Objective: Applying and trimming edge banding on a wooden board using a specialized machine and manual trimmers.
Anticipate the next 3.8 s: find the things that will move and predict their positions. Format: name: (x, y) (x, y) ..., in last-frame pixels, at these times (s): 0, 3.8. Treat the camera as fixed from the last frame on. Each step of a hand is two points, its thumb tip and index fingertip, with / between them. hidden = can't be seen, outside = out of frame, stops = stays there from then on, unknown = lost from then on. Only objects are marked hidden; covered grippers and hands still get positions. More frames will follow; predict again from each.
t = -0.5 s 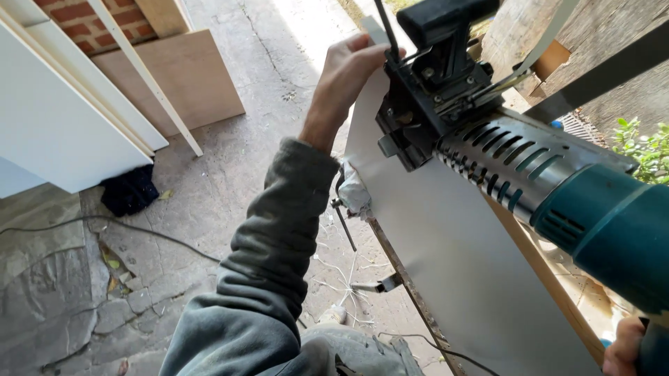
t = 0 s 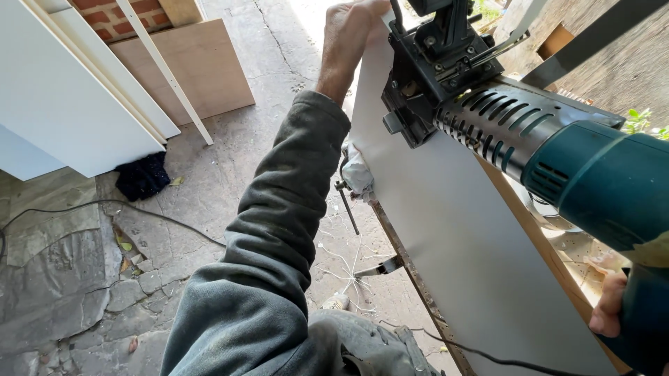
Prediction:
edge banding machine with teal heat gun and tape reel: (523, 141) (615, 164)
right hand: outside/(657, 288) outside/(647, 300)

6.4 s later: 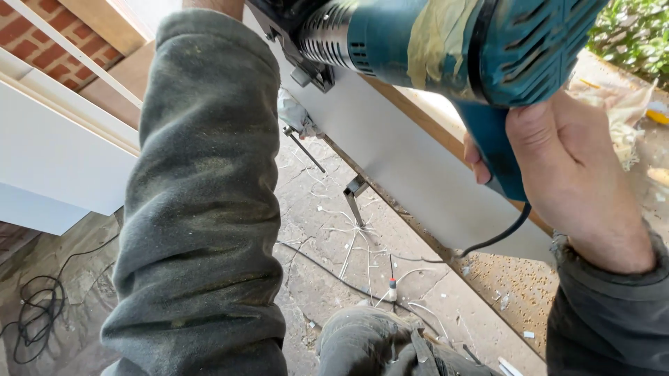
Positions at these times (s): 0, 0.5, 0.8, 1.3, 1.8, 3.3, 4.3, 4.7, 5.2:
edge banding machine with teal heat gun and tape reel: (392, 40) (392, 47) (386, 49) (383, 48) (384, 58) (400, 63) (398, 64) (409, 70) (405, 77)
right hand: (520, 111)/(473, 133) (541, 114)/(499, 138) (534, 145)/(477, 145) (549, 168)/(526, 96) (537, 173)/(521, 115) (573, 178)/(549, 122) (552, 180)/(538, 128) (573, 183)/(556, 128) (576, 198)/(554, 138)

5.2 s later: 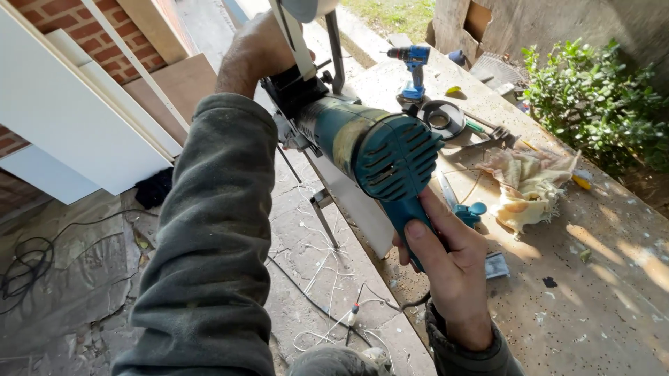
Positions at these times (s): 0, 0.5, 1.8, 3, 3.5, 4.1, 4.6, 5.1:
edge banding machine with teal heat gun and tape reel: (337, 125) (339, 132) (335, 136) (338, 143) (340, 146) (347, 146) stops
left hand: (314, 56)/(298, 37) (313, 62)/(301, 29) (322, 44)/(306, 22) (330, 73)/(302, 51) (324, 74)/(301, 61) (326, 67)/(306, 73) (308, 56)/(298, 53) (318, 43)/(297, 72)
right hand: (415, 226)/(416, 184) (418, 230)/(419, 188) (421, 240)/(420, 188) (412, 249)/(413, 198) (412, 250)/(411, 199) (421, 242)/(424, 191) (416, 247)/(418, 197) (420, 246)/(422, 194)

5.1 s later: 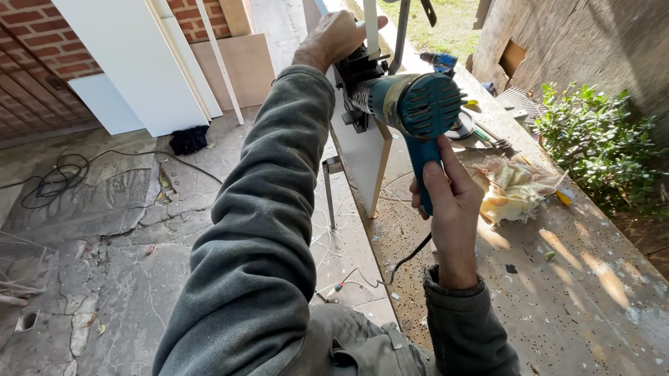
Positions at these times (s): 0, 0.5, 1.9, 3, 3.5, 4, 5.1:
edge banding machine with teal heat gun and tape reel: (385, 97) (381, 99) (384, 102) (388, 105) (390, 108) stops
left hand: (380, 20)/(354, 45) (378, 24)/(352, 49) (381, 26)/(355, 49) (382, 28)/(357, 52) (384, 31)/(356, 55) (389, 32)/(363, 16) (389, 39)/(374, 36)
right hand: (430, 167)/(440, 135) (430, 167)/(440, 136) (433, 170)/(444, 138) (434, 174)/(445, 141) (436, 177)/(446, 144) (436, 176)/(446, 143) (440, 184)/(450, 151)

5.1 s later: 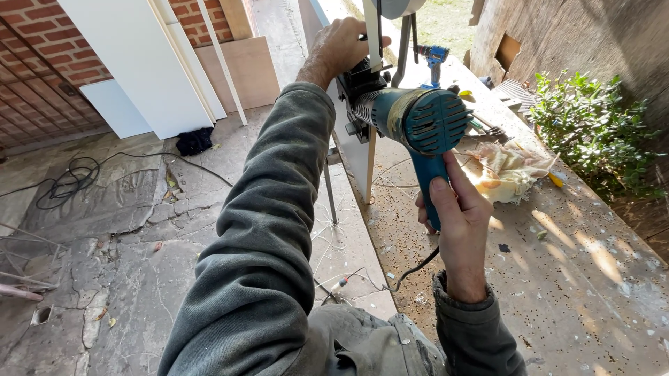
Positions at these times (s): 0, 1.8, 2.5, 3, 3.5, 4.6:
edge banding machine with teal heat gun and tape reel: (388, 110) (490, 326) (539, 327) (541, 337) (536, 298) (536, 298)
teal manual end trimmer: hidden (445, 200) (445, 200) (445, 200) (442, 183) hidden
left hand: (385, 40)/(371, 38) (474, 258)/(471, 247) (447, 137)/(447, 130) (423, 119)/(420, 118) (435, 129)/(435, 120) (389, 54)/(394, 53)
right hand: (437, 181)/(447, 149) outside (503, 363)/(529, 370) (499, 375)/outside (425, 200)/(430, 200) unknown

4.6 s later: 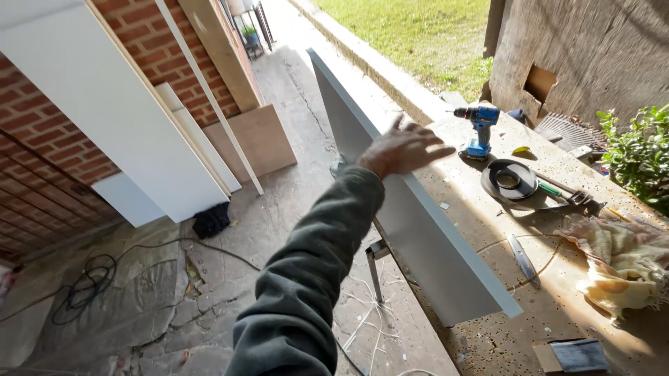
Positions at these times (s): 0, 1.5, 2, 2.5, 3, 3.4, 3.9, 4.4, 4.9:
teal manual end trimmer: hidden (521, 274) (482, 254) (450, 272) (451, 269) (519, 246) (272, 200) (230, 111) (248, 59)
left hand: (449, 153)/(447, 142) (466, 280)/(501, 186) (414, 280)/(468, 213) (425, 280)/(442, 232) (428, 275)/(441, 234) (343, 261)/(368, 177) (275, 222)/(293, 190) (245, 123)/(255, 118) (248, 72)/(264, 70)

